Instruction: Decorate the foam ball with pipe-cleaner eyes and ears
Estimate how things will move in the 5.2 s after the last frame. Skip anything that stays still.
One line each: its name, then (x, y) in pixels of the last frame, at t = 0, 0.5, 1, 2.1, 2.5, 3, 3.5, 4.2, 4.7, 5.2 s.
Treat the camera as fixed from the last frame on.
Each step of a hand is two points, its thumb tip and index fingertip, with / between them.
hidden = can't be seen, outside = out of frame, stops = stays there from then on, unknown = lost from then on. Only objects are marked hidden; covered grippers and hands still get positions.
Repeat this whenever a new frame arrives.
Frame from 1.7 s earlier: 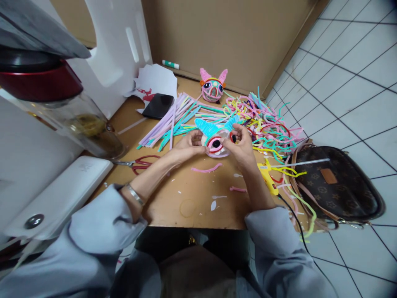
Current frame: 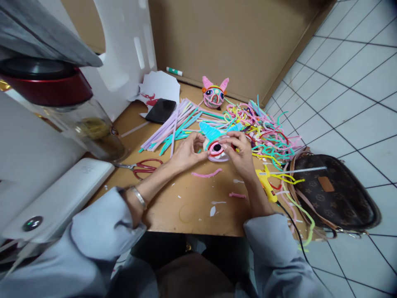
right hand: (222, 145)/(218, 144) (219, 152)/(217, 144) (220, 152)/(218, 145) (219, 150)/(219, 142) (222, 151)/(220, 143) (223, 151)/(220, 144) (224, 150)/(222, 145) (226, 149)/(226, 148) stops

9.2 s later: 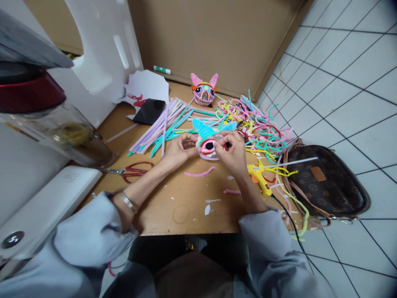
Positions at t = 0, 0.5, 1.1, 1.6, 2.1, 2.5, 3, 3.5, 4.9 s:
yellow hot glue gun: (259, 175) (259, 175) (259, 175) (259, 175) (259, 175) (259, 175) (259, 175) (253, 173) (239, 138)
left hand: (207, 152)/(196, 142) (204, 149)/(193, 146) (199, 149)/(203, 151) (204, 152)/(208, 149) (213, 149)/(214, 142) (211, 148)/(213, 140) (211, 149)/(211, 142) stops
right hand: (216, 145)/(219, 149) (217, 145)/(220, 148) (216, 144)/(219, 148) (217, 144)/(219, 148) (216, 142)/(218, 148) (225, 138)/(220, 141) (246, 156)/(242, 150) (250, 181)/(258, 178) (240, 148)/(243, 145)

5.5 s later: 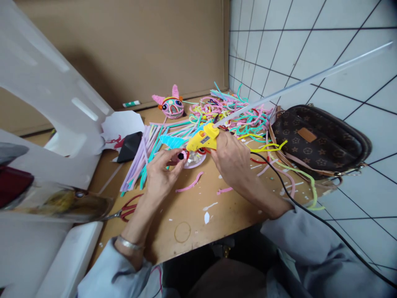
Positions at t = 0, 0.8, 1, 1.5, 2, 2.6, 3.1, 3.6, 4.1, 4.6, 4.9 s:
yellow hot glue gun: (206, 137) (206, 138) (206, 138) (214, 137) (254, 162) stops
right hand: (217, 144)/(215, 142) (219, 145)/(215, 143) (219, 145)/(215, 145) (217, 146)/(222, 145) (249, 164)/(259, 163) (187, 148)/(181, 151) (188, 147)/(186, 149) (202, 137)/(209, 130) (198, 144)/(195, 131) (192, 150)/(191, 138) (190, 152)/(190, 141)

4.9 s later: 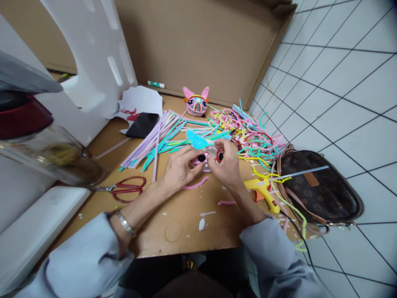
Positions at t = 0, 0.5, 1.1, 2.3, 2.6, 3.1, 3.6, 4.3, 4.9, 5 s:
left hand: (205, 161)/(206, 155) (205, 161)/(205, 155) (203, 163)/(202, 154) (200, 160)/(195, 153) (200, 160)/(194, 156) (201, 160)/(195, 157) (201, 161)/(195, 157) (201, 160)/(194, 156) (201, 160)/(197, 160) (201, 160)/(199, 160)
right hand: (209, 155)/(213, 145) (210, 156)/(214, 148) (212, 155)/(218, 148) (212, 155)/(214, 154) (213, 156)/(215, 156) (213, 155)/(215, 157) (212, 156)/(214, 158) (214, 155)/(211, 153) stops

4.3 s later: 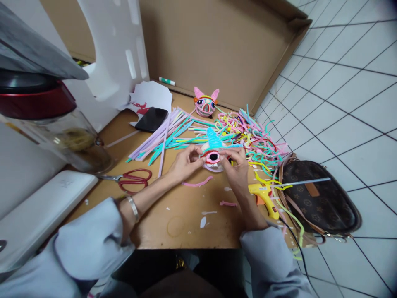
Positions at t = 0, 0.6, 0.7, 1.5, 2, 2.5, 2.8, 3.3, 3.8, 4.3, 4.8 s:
left hand: (208, 160)/(200, 155) (208, 160)/(204, 160) (208, 160)/(205, 160) (207, 159)/(210, 158) (208, 160)/(206, 157) (207, 160)/(205, 160) (208, 159)/(205, 159) (208, 160)/(205, 154) (208, 160)/(208, 159) stops

